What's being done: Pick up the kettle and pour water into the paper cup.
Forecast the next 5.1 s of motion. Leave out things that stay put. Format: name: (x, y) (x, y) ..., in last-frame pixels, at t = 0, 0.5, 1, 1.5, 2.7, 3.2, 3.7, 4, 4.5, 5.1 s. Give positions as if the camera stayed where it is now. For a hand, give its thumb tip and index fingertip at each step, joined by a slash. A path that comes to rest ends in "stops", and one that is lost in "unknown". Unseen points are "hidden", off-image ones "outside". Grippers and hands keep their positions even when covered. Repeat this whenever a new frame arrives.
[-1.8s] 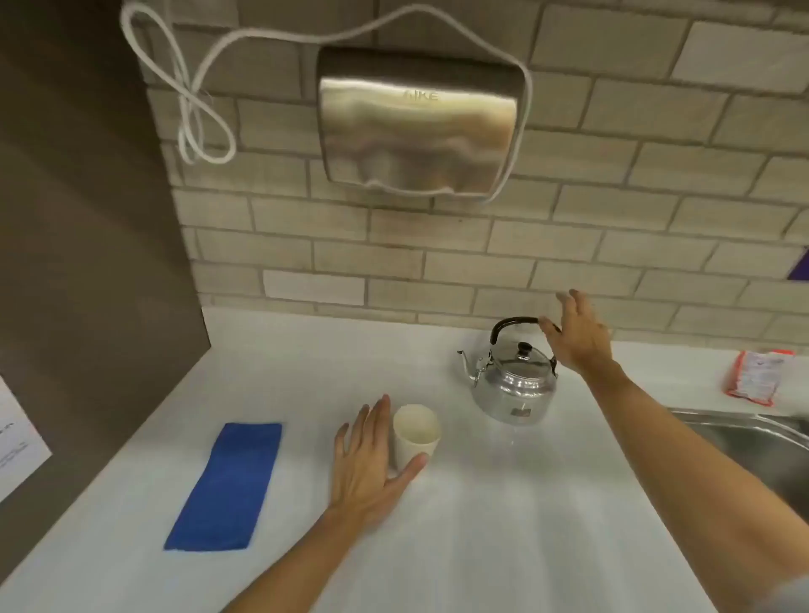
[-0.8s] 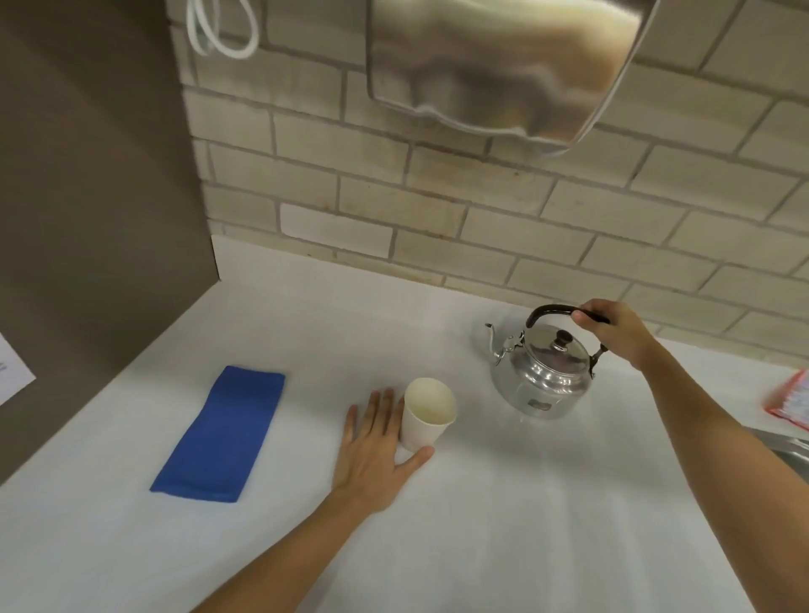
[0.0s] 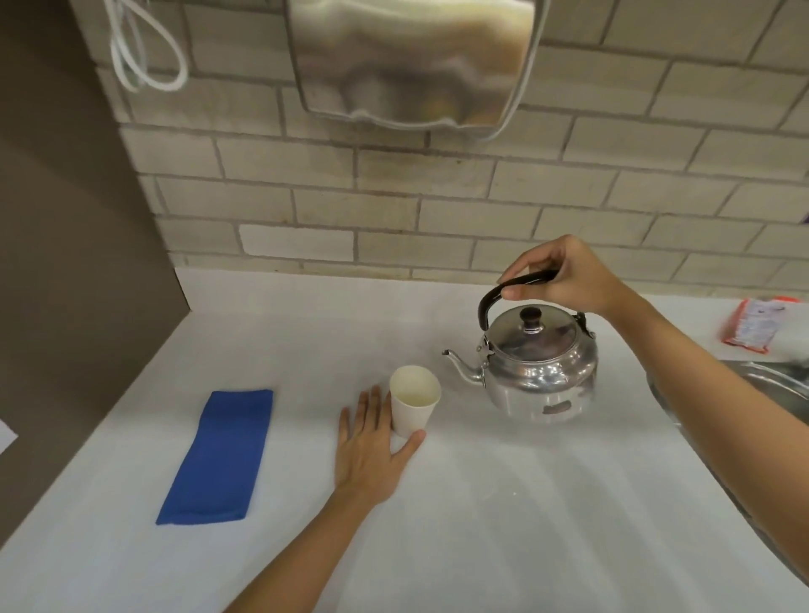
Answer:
right hand: (501, 297)/(501, 285) (469, 312)/(470, 299) (456, 317)/(458, 304) (451, 319)/(454, 305) stops

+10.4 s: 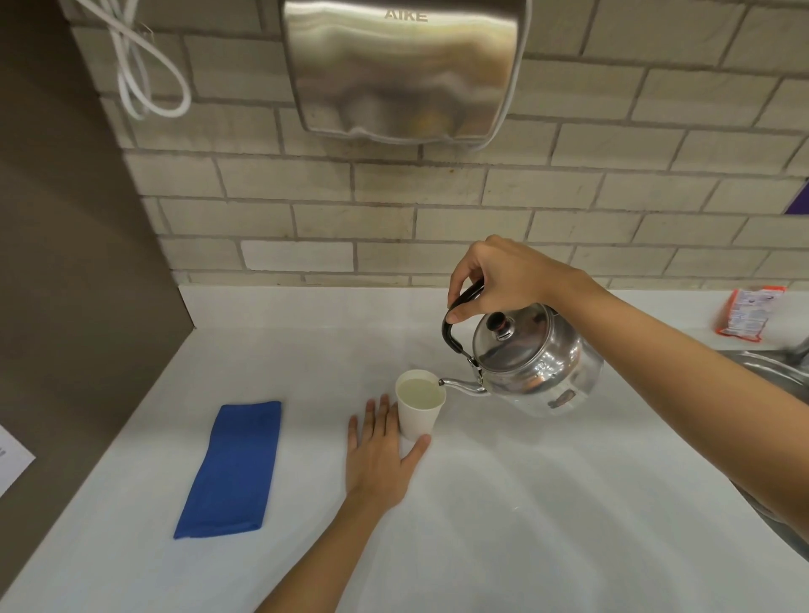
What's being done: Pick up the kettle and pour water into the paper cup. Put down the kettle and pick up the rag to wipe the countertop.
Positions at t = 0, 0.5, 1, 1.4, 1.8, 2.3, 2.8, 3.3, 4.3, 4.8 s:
silver metal kettle with black handle: (532, 356) (531, 356) (526, 357) (528, 361) (530, 371) (517, 345) stops
blue rag: (234, 469) (234, 469) (234, 469) (234, 469) (234, 469) (234, 469) (234, 469) (234, 469) (316, 402) (311, 467)
left hand: (423, 434)/(390, 397) (423, 434)/(390, 397) (422, 434)/(390, 397) (423, 434)/(389, 398) (423, 434)/(390, 397) (422, 432)/(390, 396) (422, 434)/(390, 396) (390, 431)/(369, 393) (183, 492)/(187, 469) (180, 498)/(185, 468)
right hand: (442, 319)/(449, 307) (440, 320)/(449, 306) (440, 326)/(447, 312) (441, 326)/(447, 312) (499, 305)/(510, 304) (508, 296)/(514, 295) (512, 293)/(516, 289) (429, 305)/(429, 286) (300, 389)/(314, 359) (287, 454)/(288, 418)

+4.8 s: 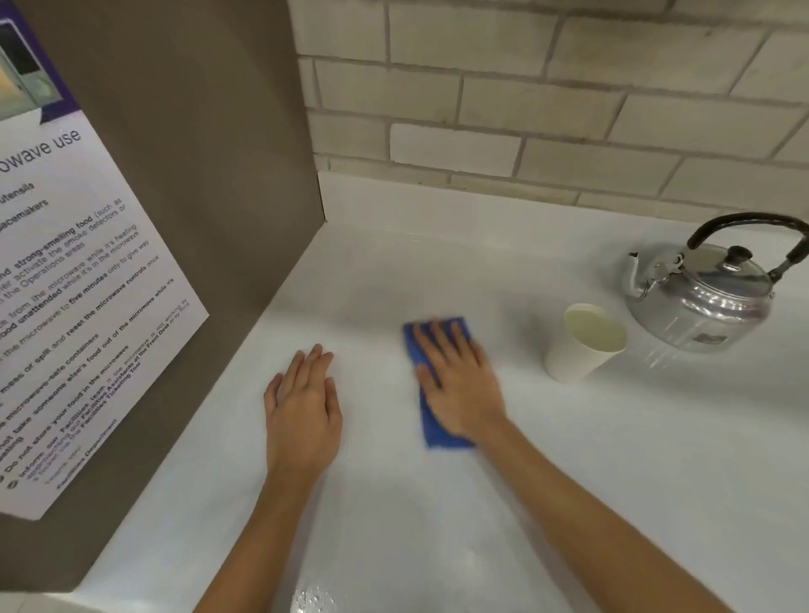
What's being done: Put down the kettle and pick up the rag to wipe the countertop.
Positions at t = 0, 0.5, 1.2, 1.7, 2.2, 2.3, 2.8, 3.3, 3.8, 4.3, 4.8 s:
blue rag: (445, 383) (446, 449) (510, 506) (635, 589) (728, 563) (755, 509) (720, 455) (632, 544) (525, 457) (462, 332) (539, 299)
left hand: (323, 382)/(326, 355) (312, 393)/(318, 353) (432, 411)/(441, 375) (510, 442)/(514, 404) (519, 450)/(520, 407) (521, 448)/(521, 405) (522, 448)/(522, 404) (510, 436)/(512, 397) (538, 428)/(506, 384) (489, 324)/(485, 292) (559, 308)/(571, 280)
right hand: (423, 364)/(423, 328) (421, 433)/(408, 388) (462, 481)/(450, 429) (604, 557)/(590, 491) (697, 532)/(679, 469) (722, 471)/(727, 423) (692, 428)/(688, 384) (580, 506)/(578, 445) (614, 424)/(596, 405) (631, 395)/(622, 363) (634, 391)/(620, 359)

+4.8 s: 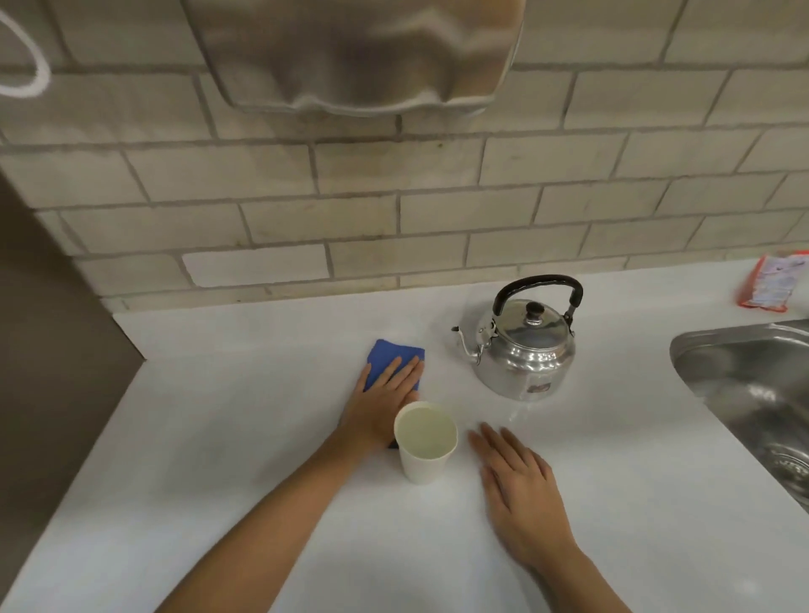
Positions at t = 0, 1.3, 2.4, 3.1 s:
blue rag: (389, 389) (305, 432) outside (181, 531)
left hand: (411, 392)/(416, 359) (335, 429)/(345, 392) (348, 608)/(349, 540) (226, 518)/(217, 460)
right hand: (489, 468)/(472, 433) (461, 432)/(448, 400) stops

